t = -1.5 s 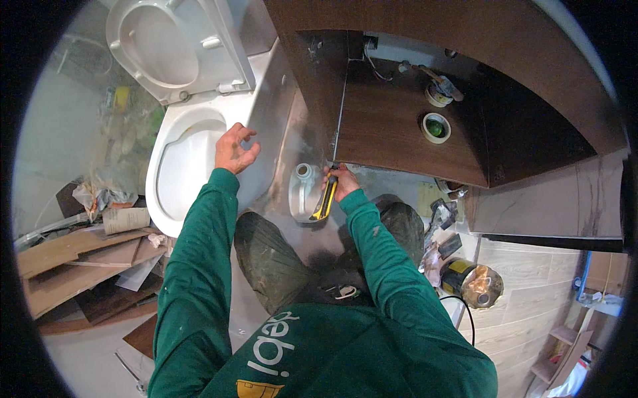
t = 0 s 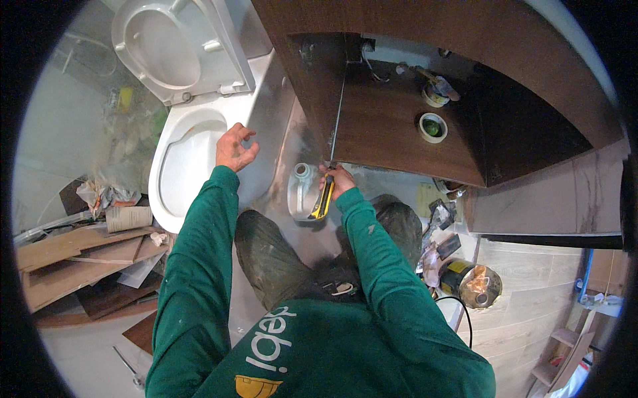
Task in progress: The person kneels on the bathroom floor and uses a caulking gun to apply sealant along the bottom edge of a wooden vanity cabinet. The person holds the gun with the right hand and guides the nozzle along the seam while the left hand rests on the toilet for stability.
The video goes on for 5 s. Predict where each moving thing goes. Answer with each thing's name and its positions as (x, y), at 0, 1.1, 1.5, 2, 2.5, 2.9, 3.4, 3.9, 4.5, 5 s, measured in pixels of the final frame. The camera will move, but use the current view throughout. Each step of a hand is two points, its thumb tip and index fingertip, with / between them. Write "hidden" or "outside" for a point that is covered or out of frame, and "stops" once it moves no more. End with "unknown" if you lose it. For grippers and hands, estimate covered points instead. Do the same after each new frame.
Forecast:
yellow and black utility knife: (325, 195) (322, 196) (326, 188) (319, 189) (342, 203) (348, 206) (341, 189) (337, 186) (334, 184) (341, 195)
right hand: (327, 172)/(330, 165) (324, 170)/(327, 164) (324, 162)/(324, 156) (318, 163)/(320, 158) (343, 179)/(341, 170) (351, 183)/(347, 176) (353, 164)/(350, 159) (352, 166)/(350, 161) (350, 169)/(348, 163) (359, 178)/(356, 173)

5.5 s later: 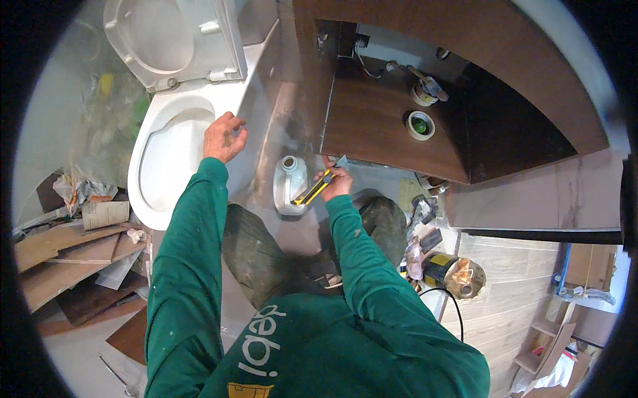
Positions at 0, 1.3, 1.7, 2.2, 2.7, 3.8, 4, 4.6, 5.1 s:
yellow and black utility knife: (316, 187) (349, 190) (360, 191) (412, 199) (414, 210) (416, 210) (415, 209) (418, 209) (406, 201)
right hand: (334, 168)/(332, 163) (369, 174)/(367, 170) (383, 178)/(382, 175) (435, 191)/(434, 187) (431, 187)/(428, 179) (428, 185)/(426, 179) (425, 182)/(424, 178) (428, 185)/(425, 178) (415, 176)/(414, 174)

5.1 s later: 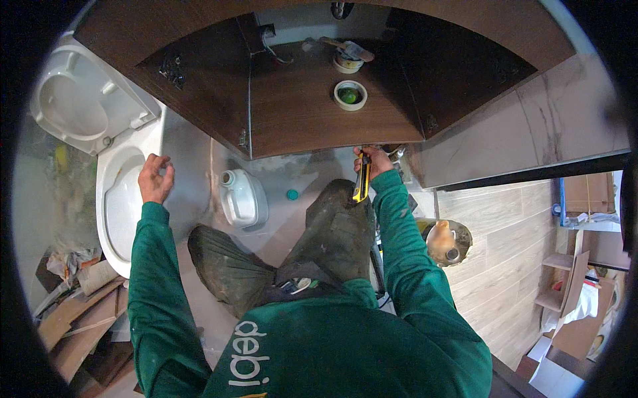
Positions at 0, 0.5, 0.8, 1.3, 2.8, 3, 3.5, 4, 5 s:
yellow and black utility knife: (363, 177) (378, 181) (362, 177) (379, 182) (383, 184) (376, 180) (360, 183) (339, 182) (333, 271)
left hand: (169, 166)/(167, 159) (169, 166)/(167, 159) (169, 165)/(167, 159) (168, 165)/(167, 159) (169, 165)/(167, 160) (169, 165)/(168, 160) (169, 165)/(168, 159) (170, 165)/(168, 159) (282, 251)/(281, 217)
right hand: (365, 148)/(363, 147) (379, 153)/(374, 147) (366, 148)/(363, 146) (380, 153)/(374, 147) (378, 154)/(372, 147) (374, 153)/(369, 148) (356, 154)/(353, 149) (333, 154)/(332, 151) (323, 255)/(286, 227)

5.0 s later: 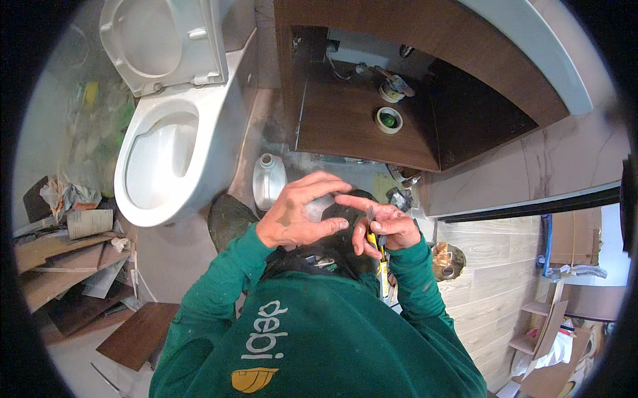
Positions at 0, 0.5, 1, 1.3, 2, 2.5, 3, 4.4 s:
yellow and black utility knife: (378, 242) (367, 243) (369, 244) (359, 244) (361, 256) (367, 235) (368, 228) (375, 224)
left hand: (340, 218)/(346, 189) (336, 212)/(346, 211) (317, 205)/(321, 201) (315, 200)/(320, 200) (323, 225)/(334, 234) outside unknown
right hand: (377, 223)/(341, 202) (349, 224)/(329, 205) (363, 223)/(331, 214) (349, 222)/(325, 218) (375, 211)/(362, 212) (374, 206)/(363, 208) (373, 207)/(364, 208) (393, 203)/(387, 199)

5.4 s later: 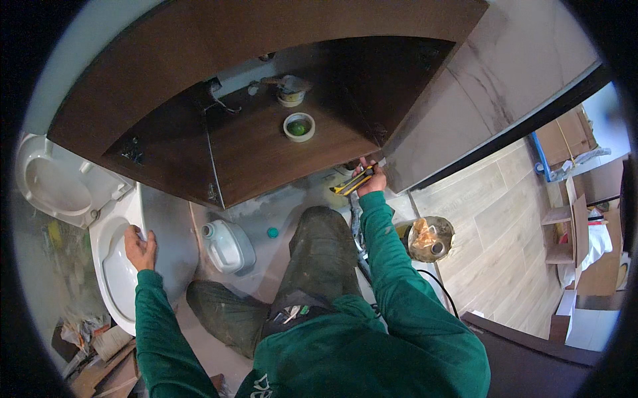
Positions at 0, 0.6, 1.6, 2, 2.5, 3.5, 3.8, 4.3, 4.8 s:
yellow and black utility knife: (355, 181) (375, 186) (381, 188) (376, 181) (377, 185) (382, 183) stops

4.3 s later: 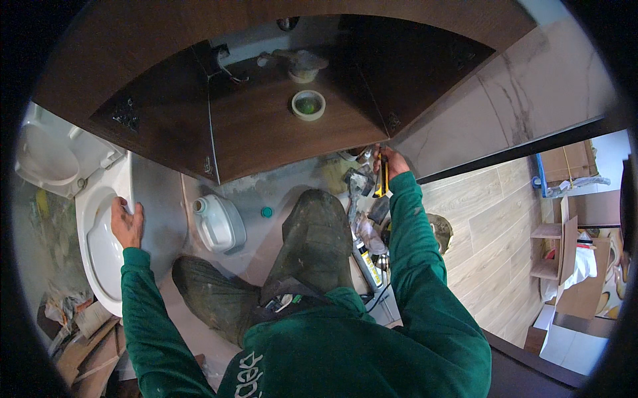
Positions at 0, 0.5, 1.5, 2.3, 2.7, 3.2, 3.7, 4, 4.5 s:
yellow and black utility knife: (384, 175) (386, 176) (386, 176) (380, 173) (378, 172) (379, 176) (356, 201) (362, 217) (351, 255)
left hand: (136, 206)/(125, 203) (136, 205)/(124, 203) (137, 205)/(125, 204) (136, 205)/(124, 203) (136, 205)/(124, 204) (136, 204)/(124, 204) (137, 204)/(125, 203) (137, 202)/(125, 201) (281, 238)/(278, 224)
right hand: (381, 150)/(376, 146) (385, 152)/(380, 147) (385, 153)/(381, 147) (380, 149)/(378, 146) (376, 148)/(374, 146) (378, 150)/(375, 148) (348, 177)/(342, 171) (359, 194)/(345, 184) (344, 223)/(316, 218)

